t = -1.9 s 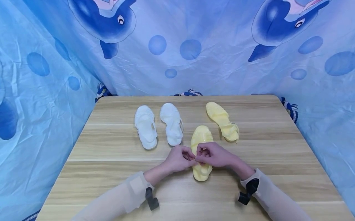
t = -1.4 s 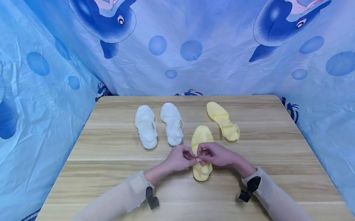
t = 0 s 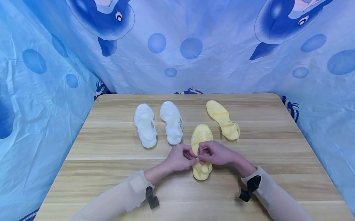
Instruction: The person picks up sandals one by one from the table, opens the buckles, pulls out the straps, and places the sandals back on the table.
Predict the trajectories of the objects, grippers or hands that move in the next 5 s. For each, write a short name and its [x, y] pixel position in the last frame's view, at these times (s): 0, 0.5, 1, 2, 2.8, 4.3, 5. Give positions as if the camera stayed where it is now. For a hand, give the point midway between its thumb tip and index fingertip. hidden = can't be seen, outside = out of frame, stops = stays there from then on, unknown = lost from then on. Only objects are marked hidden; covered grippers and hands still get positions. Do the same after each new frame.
left hand: [194, 162] [193, 162] [193, 162] [193, 162] [193, 151] [193, 158] [192, 158]
right hand: [197, 159] [197, 158] [197, 159] [198, 158] [190, 156] [200, 159] [199, 157]

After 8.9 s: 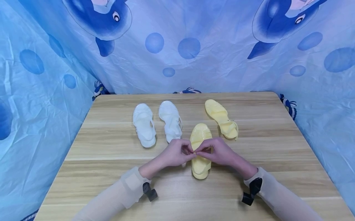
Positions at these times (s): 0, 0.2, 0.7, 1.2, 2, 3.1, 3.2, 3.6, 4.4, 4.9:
left hand: [191, 157] [191, 157] [191, 157] [190, 157] [192, 157] [191, 157] [191, 157] [192, 157] [196, 155] [198, 174]
right hand: [194, 155] [195, 156] [194, 155] [196, 156] [194, 156] [194, 157] [194, 157] [193, 157] [197, 146] [192, 129]

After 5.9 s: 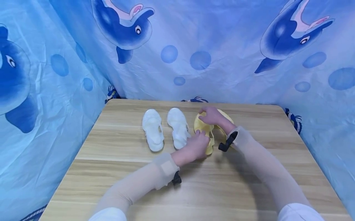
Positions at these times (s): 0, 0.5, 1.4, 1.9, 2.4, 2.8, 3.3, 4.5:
yellow sandal: [227, 126] [227, 126] [227, 126] [230, 128] [235, 128] [233, 150] [223, 164] [224, 167]
left hand: [203, 152] [206, 153] [218, 109] [218, 118] [221, 120] [226, 137] [218, 153] [228, 176]
right hand: [197, 115] [201, 115] [235, 126] [229, 139] [232, 142] [227, 168] [214, 183] [232, 181]

